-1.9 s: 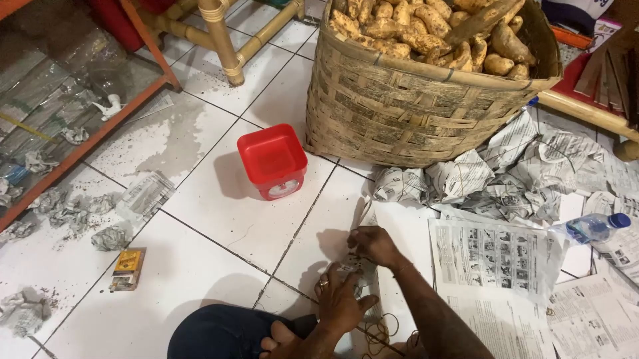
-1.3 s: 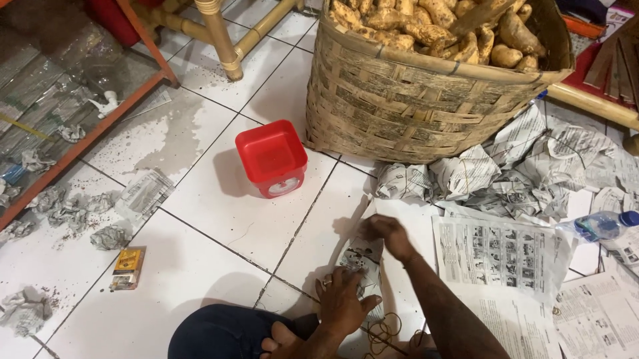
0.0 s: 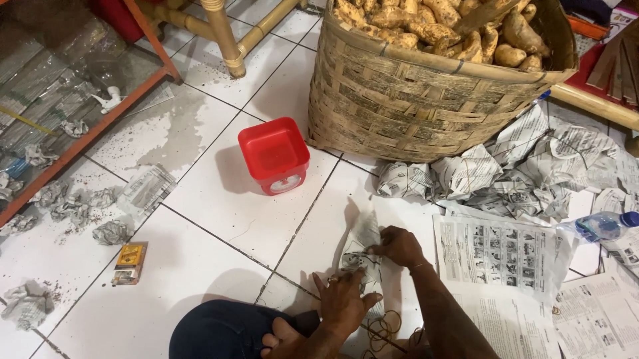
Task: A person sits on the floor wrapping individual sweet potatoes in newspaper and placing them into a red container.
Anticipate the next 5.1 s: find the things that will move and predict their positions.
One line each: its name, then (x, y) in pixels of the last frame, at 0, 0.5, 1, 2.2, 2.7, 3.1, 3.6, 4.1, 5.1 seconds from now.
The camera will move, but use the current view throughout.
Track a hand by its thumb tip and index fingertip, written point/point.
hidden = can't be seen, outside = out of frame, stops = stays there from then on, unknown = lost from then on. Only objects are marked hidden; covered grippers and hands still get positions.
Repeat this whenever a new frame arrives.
newspaper-wrapped sweet potato bundle: (361, 264) (358, 257) (360, 262) (360, 259) (360, 267) (360, 276) (365, 275) (361, 277) (364, 282)
left hand: (379, 296)/(362, 268) (377, 296)/(362, 267) (375, 301)/(363, 271) (375, 298)/(362, 270) (374, 298)/(361, 269) (377, 296)/(360, 281) (367, 296)/(345, 253) (368, 296)/(357, 266) (362, 305)/(358, 273)
right hand: (371, 253)/(381, 241) (359, 222)/(382, 223) (393, 227)/(382, 233) (368, 244)/(372, 244) (366, 252)/(366, 252) (377, 282)/(365, 269) (375, 295)/(368, 286) (377, 298)/(369, 290) (378, 308)/(370, 299)

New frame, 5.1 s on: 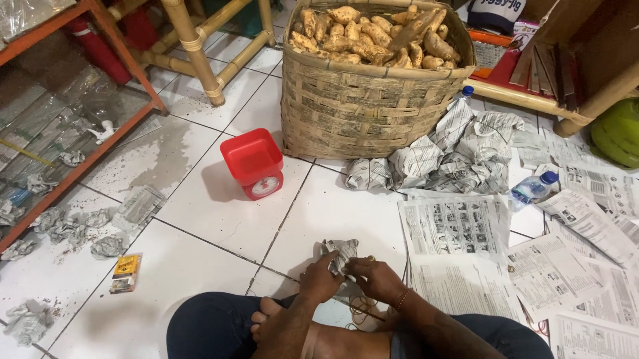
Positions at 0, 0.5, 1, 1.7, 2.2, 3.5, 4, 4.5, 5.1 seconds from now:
left hand: (341, 280)/(336, 253) (342, 279)/(340, 252) (345, 280)/(342, 253) (347, 270)/(344, 269) (353, 279)/(346, 271) (349, 279)/(336, 282) (353, 273)/(345, 270) (352, 276)/(340, 259) (355, 274)/(344, 255)
right hand: (355, 278)/(347, 272) (358, 289)/(351, 277) (363, 295)/(357, 281) (362, 292)/(350, 279) (368, 254)/(360, 244) (348, 269)/(352, 275) (353, 262)/(349, 265) (353, 264)/(351, 265) (351, 260)/(355, 256)

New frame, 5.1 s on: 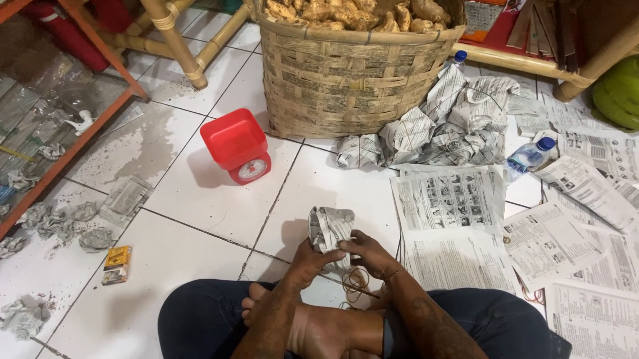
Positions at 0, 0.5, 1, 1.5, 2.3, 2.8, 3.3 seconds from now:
newspaper-wrapped sweet potato bundle: (330, 233) (322, 230) (320, 230) (320, 230) (339, 262) (355, 281) (352, 283)
left hand: (344, 255)/(334, 237) (335, 246)/(326, 233) (332, 245)/(325, 235) (331, 244)/(326, 235) (337, 292)/(342, 260) unknown
right hand: (341, 241)/(346, 236) (361, 275)/(366, 271) (364, 268)/(368, 266) (356, 260)/(361, 260) (377, 248)/(377, 236) (380, 253)/(363, 249) (388, 273)/(369, 242)

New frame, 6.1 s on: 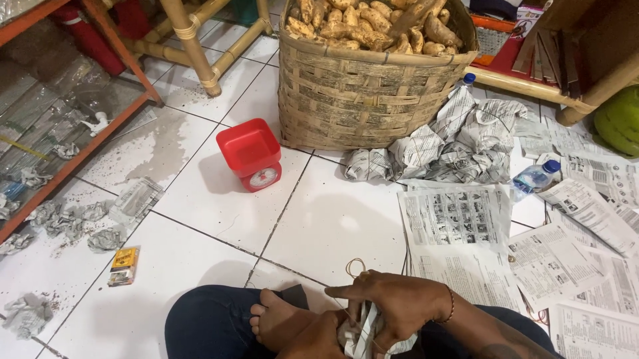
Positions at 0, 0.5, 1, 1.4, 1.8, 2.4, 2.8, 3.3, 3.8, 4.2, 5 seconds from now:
newspaper-wrapped sweet potato bundle: (364, 329) (353, 336) (352, 330) (343, 304) (342, 301) (334, 300) (342, 300) (340, 299) (344, 298) (353, 298) (356, 300)
rubber band: hidden hidden hidden hidden (350, 314) (344, 308) (340, 306) (339, 307) (341, 304) (345, 296) (351, 308)
right hand: outside/(330, 301) (382, 358)/(331, 336) (347, 337)/(350, 340) (364, 336)/(369, 341) (385, 330)/(378, 340) (376, 303)/(364, 272) (352, 313)/(346, 279) (358, 307)/(383, 256) (354, 313)/(343, 292) (365, 299)/(354, 299) (367, 307)/(356, 294)

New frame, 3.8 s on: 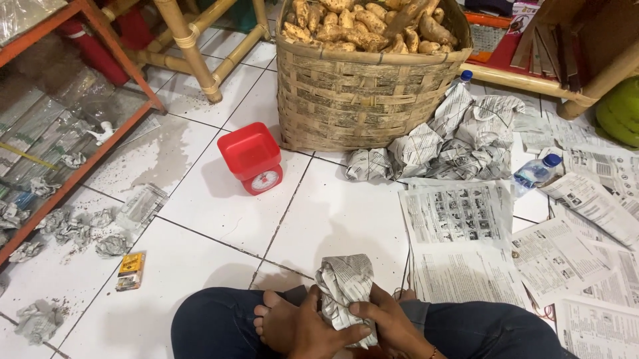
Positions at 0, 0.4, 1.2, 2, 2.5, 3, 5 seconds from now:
newspaper-wrapped sweet potato bundle: (346, 296) (356, 297) (360, 299) (344, 291) (377, 248) (374, 188) (420, 121)
left hand: (363, 330)/(341, 285) (326, 304)/(326, 291) (326, 321)/(326, 321) (352, 321)/(345, 286) (335, 307)/(314, 277) (317, 302)/(314, 291) unknown
right hand: (357, 311)/(347, 291) (368, 297)/(358, 297) (370, 305)/(360, 293) (355, 299)/(348, 295) (386, 252)/(376, 246) (366, 179)/(373, 203) (422, 109)/(433, 139)

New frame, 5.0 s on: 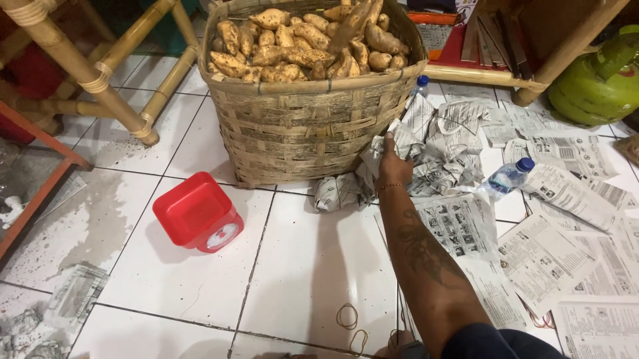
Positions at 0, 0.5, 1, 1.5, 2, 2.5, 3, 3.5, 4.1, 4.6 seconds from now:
newspaper sheet with rows of pictures: (454, 259) (454, 259) (454, 259) (454, 259) (448, 257) (447, 257) (445, 247) (382, 278) (327, 282) (326, 277)
right hand: (391, 134)/(407, 160) (385, 148)/(399, 156) (426, 213)/(436, 213) (472, 228)/(473, 221) (471, 219)/(474, 219) (481, 219)/(492, 206) (478, 243)/(475, 232) (487, 198)/(478, 183) (376, 287)/(381, 276) (378, 284)/(382, 277)

